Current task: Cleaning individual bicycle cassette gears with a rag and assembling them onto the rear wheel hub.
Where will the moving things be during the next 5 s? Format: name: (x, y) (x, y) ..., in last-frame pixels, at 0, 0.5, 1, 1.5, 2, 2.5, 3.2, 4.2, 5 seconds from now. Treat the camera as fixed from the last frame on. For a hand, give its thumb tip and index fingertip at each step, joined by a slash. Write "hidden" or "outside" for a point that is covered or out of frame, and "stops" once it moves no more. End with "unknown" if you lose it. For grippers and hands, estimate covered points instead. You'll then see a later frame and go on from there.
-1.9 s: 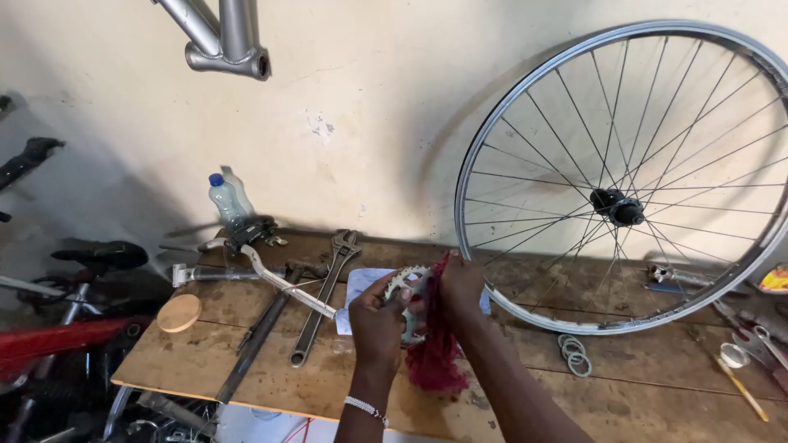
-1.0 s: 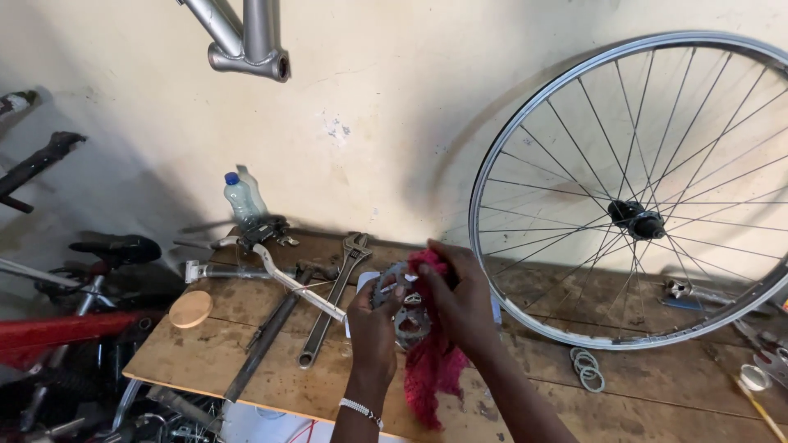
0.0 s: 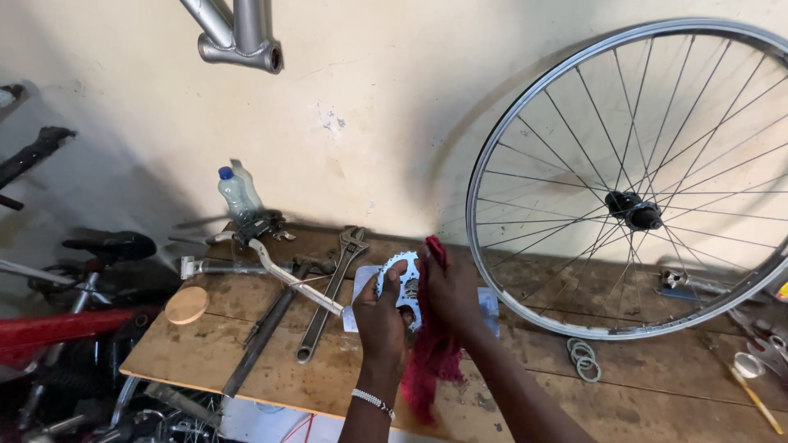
silver cassette sprocket: (403, 290) (407, 289) (407, 294) (408, 291) (422, 288) (416, 292) (446, 277) (464, 305) (439, 269)
red rag: (432, 348) (430, 333) (433, 345) (434, 344) (440, 343) (449, 338) (470, 339) (482, 346) (456, 341)
left hand: (396, 268)/(407, 263) (399, 275)/(400, 263) (425, 289)/(433, 281) (417, 284)/(422, 280) (427, 287)/(427, 281) (418, 262)/(401, 249) (459, 261)/(449, 254) (475, 297)/(475, 282) (438, 264)/(433, 244)
right hand: (424, 248)/(425, 272) (456, 238)/(441, 249) (410, 266)/(420, 269) (420, 265)/(424, 277) (460, 260)/(462, 273) (462, 261)/(468, 268) (468, 251)/(470, 251) (507, 240)/(488, 261) (484, 245)/(477, 245)

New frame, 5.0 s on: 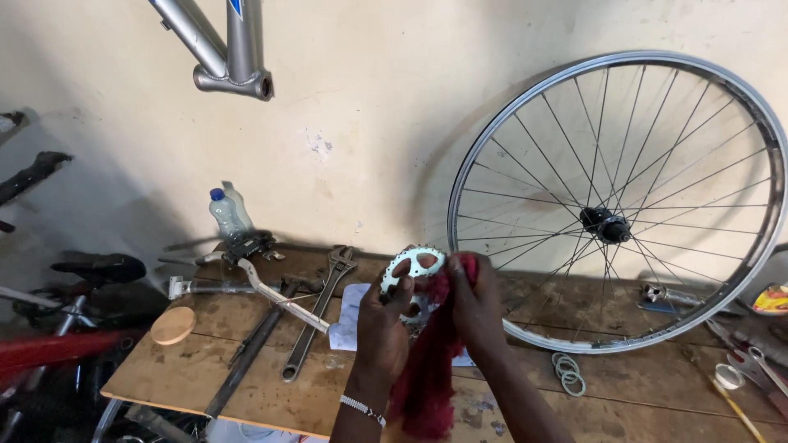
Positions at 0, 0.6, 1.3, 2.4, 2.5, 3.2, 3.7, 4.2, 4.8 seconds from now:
silver cassette sprocket: (414, 283) (429, 315) (417, 300) (434, 298) (427, 292) (424, 301) (414, 279) (427, 300) (406, 312)
red rag: (431, 354) (464, 345) (454, 336) (473, 349) (467, 340) (448, 359) (443, 354) (458, 351) (438, 362)
left hand: (411, 278)/(409, 259) (429, 282)/(442, 283) (413, 266)/(430, 269) (445, 299)/(437, 278) (422, 289)/(416, 274) (425, 285)/(426, 280) (400, 271)/(405, 259) (408, 277)/(420, 271) (415, 310)/(418, 291)
right hand: (456, 259)/(451, 261) (441, 268)/(444, 276) (455, 251)/(464, 231) (473, 237)/(469, 260) (486, 230)/(456, 257) (471, 256)/(459, 287) (454, 261)/(449, 284) (491, 262)/(459, 285) (416, 245)/(420, 265)

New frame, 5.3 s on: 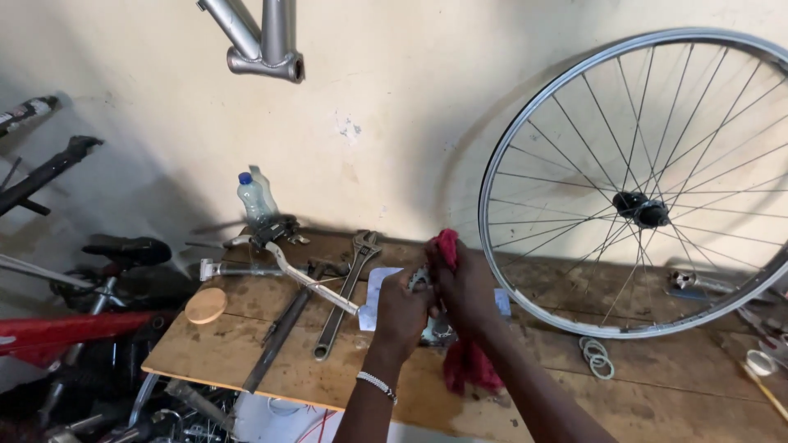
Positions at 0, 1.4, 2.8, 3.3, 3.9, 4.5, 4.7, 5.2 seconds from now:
silver cassette sprocket: (425, 293) (414, 310) (434, 287) (566, 306) (750, 381) (774, 373) (762, 369) (764, 369)
red rag: (465, 345) (445, 357) (446, 371) (431, 334) stops
yellow toothbrush: (766, 393) (766, 393) (766, 393) (766, 393) (766, 393) outside outside outside
left hand: (433, 289)/(438, 264) (432, 306)/(434, 295) (423, 278)/(420, 265) (581, 307)/(566, 282) (752, 385)/(731, 359) (781, 369)/(749, 347) (781, 362)/(720, 338) (776, 366)/(736, 341)
right hand: (428, 251)/(435, 259) (421, 273)/(428, 286) (477, 301)/(485, 307) (605, 302)/(587, 328) outside outside outside outside

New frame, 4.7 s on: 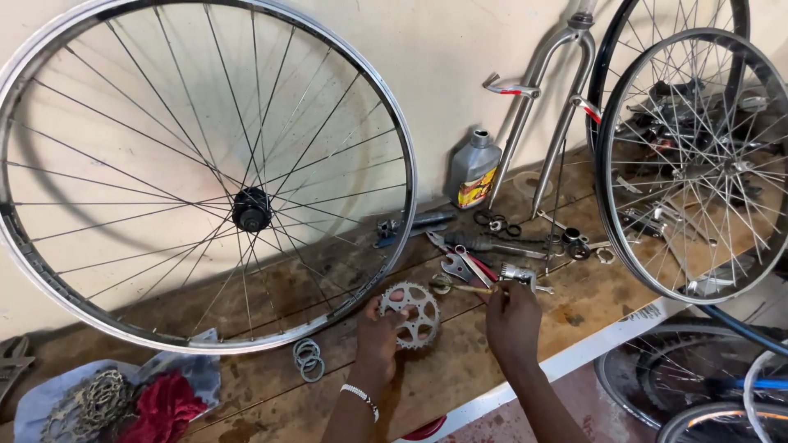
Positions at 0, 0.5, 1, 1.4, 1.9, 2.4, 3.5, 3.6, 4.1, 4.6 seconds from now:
silver cassette sprocket: (408, 316) (409, 314) (410, 305) (411, 302) (428, 287) (422, 288) (408, 295) (413, 296) (415, 293) (413, 300)
yellow toothbrush: (473, 289) (473, 287) (480, 298) (477, 318) (442, 292) (429, 288) (415, 292) (415, 293) (404, 298) (417, 295)
left hand: (408, 309)/(383, 296) (410, 312)/(393, 294) (415, 300)/(400, 282) (415, 301)/(407, 278) (427, 287)/(422, 252) (426, 288)/(414, 251) (411, 292)/(404, 261) (416, 293)/(407, 261) (412, 293)/(404, 257) (417, 299)/(402, 262)
right hand: (499, 286)/(492, 288) (500, 282)/(496, 288) (511, 300)/(497, 299) (497, 335)/(490, 323) (465, 319)/(458, 295) (435, 330)/(434, 294) (414, 323)/(420, 294) (412, 331)/(415, 296) (410, 336)/(408, 299) (416, 340)/(418, 298)

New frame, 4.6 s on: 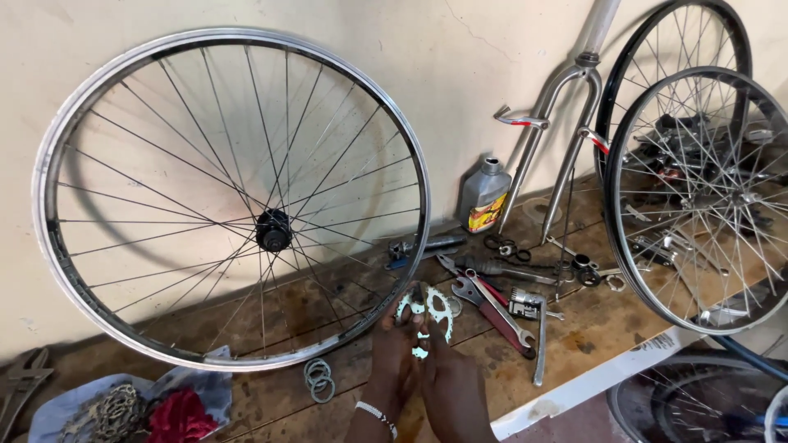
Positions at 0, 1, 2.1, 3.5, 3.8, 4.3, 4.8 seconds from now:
silver cassette sprocket: (425, 320) (422, 319) (422, 316) (420, 314) (417, 313) (418, 312) (412, 309)
yellow toothbrush: (427, 315) (439, 309) (412, 318) (410, 315) (403, 314) (408, 310) (444, 314)
left hand: (428, 319)/(414, 282) (426, 314)/(415, 285) (423, 311)/(417, 289) (423, 312)/(419, 296) (419, 309)/(415, 290) (425, 308)/(424, 291) (407, 301)/(399, 293)
right hand: (427, 359)/(429, 318) (443, 350)/(442, 315) (425, 366)/(415, 326) (430, 365)/(413, 326) (421, 369)/(409, 331) (422, 358)/(412, 319) (448, 343)/(446, 321)

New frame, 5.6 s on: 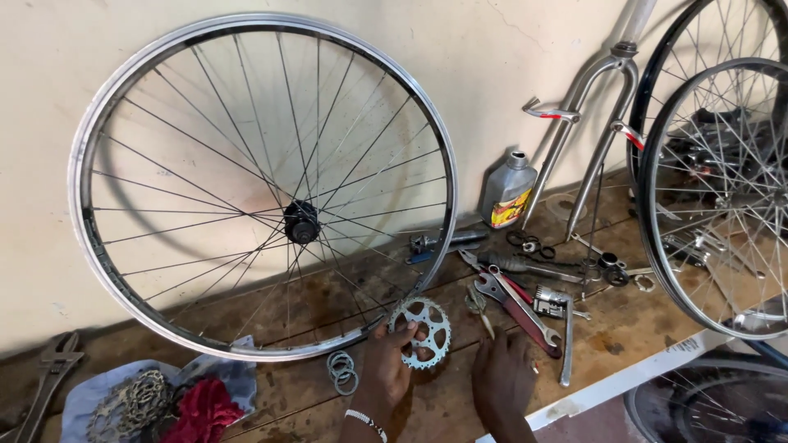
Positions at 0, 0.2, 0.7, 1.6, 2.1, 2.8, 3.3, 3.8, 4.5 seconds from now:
silver cassette sprocket: (420, 332) (394, 336) (169, 396) outside outside outside outside (2, 415) outside
red rag: (201, 412) (201, 412) (201, 412) outside outside outside outside outside outside
left hand: (416, 321)/(413, 322) (390, 326)/(391, 329) (159, 394)/(156, 382) (75, 439)/(95, 425) outside/(5, 419) outside outside outside outside
right hand: (484, 343)/(495, 329) (476, 347)/(494, 334) (242, 415)/(257, 433) outside outside/(24, 388) (15, 364)/(76, 369) outside/(3, 420) (48, 357)/(33, 412) (28, 381)/(19, 407)

